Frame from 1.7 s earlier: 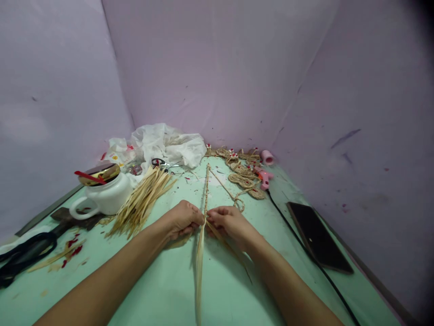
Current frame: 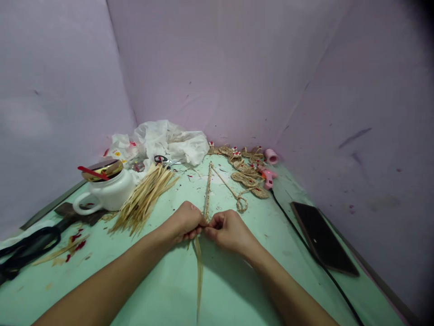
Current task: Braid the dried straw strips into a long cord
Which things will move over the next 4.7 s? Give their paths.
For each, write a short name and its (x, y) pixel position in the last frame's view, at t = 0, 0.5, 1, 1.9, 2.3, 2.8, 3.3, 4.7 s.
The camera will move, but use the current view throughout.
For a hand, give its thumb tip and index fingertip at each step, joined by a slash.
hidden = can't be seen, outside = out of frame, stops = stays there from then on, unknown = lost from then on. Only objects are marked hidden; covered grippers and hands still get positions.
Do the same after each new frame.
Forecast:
braided straw cord: (207, 203) (208, 202) (207, 205) (202, 179) (205, 207) (209, 203) stops
dried straw strip: hidden hidden hidden hidden (180, 194) (240, 245) (239, 249) (235, 249)
right hand: (207, 230)/(208, 234) (211, 218)/(214, 226) (218, 204)/(221, 207) unknown

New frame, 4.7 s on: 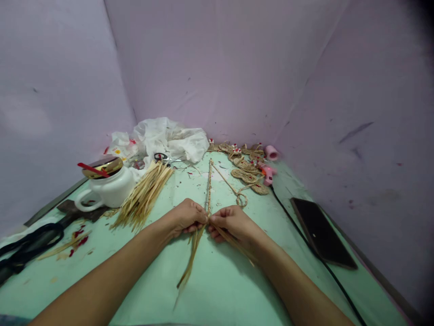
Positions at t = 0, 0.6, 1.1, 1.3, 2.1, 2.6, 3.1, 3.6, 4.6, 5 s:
left hand: (207, 221)/(205, 223) (202, 224)/(201, 229) (211, 234)/(208, 241) (207, 214)/(208, 219) (208, 223)/(206, 225) (208, 223)/(207, 226) (217, 222)/(213, 230) (212, 218)/(207, 225) (204, 226)/(202, 234) (208, 227)/(204, 232)

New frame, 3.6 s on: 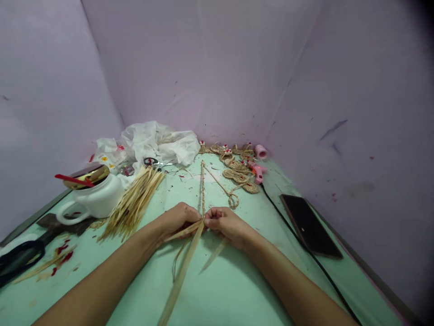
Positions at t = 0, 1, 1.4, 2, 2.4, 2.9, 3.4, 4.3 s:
left hand: (203, 221)/(199, 229) (197, 230)/(195, 238) (199, 231)/(196, 237) (206, 235)/(201, 246) (207, 227)/(204, 232) (202, 230)/(202, 233) (200, 229)/(200, 230) (202, 235)/(201, 236)
right hand: (205, 223)/(206, 222) (202, 225)/(204, 229) (202, 223)/(204, 225) (202, 221)/(205, 223) (201, 222)/(204, 223) (208, 230)/(209, 233) (203, 247)/(199, 245) (207, 229)/(208, 230)

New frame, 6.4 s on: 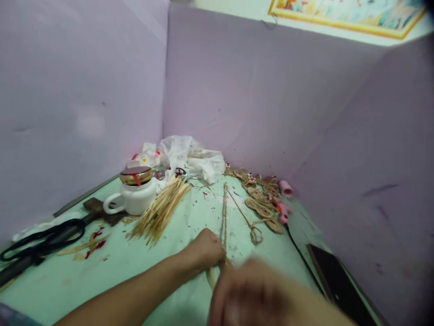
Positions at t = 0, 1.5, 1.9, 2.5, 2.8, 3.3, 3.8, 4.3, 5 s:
braided straw cord: (224, 226) hidden (219, 193) (227, 221) (234, 224) stops
dried straw strip: hidden hidden hidden (276, 270) (266, 283) (260, 289) (257, 287) (268, 303) (269, 302)

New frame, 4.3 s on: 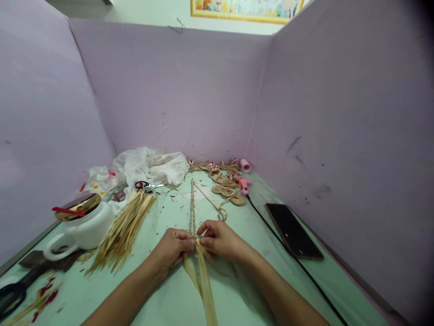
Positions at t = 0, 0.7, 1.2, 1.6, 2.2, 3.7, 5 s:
dried straw strip: (232, 272) (233, 271) (213, 279) (196, 283) (194, 292) hidden hidden
left hand: (200, 241)/(191, 249) (199, 248)/(192, 253) (197, 242)/(194, 249) (199, 238)/(197, 246) (194, 246)/(193, 254) (195, 250)/(189, 256) (192, 255)/(188, 262)
right hand: (202, 242)/(197, 241) (205, 245)/(202, 248) (200, 240)/(201, 243) (193, 236)/(200, 235) (198, 245)/(202, 247) (199, 248)/(198, 252) (197, 251)/(200, 253)

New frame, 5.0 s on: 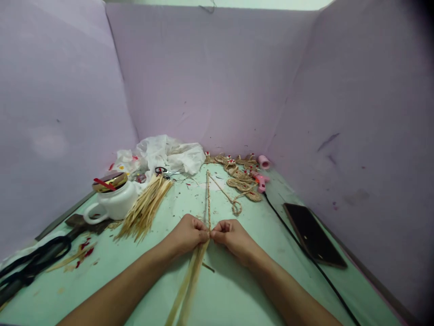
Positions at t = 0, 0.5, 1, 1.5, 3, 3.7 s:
left hand: (207, 239)/(203, 244) (209, 257)/(207, 266) (214, 237)/(211, 239) (206, 244)/(208, 247) (208, 246)/(202, 251) (211, 237)/(203, 251)

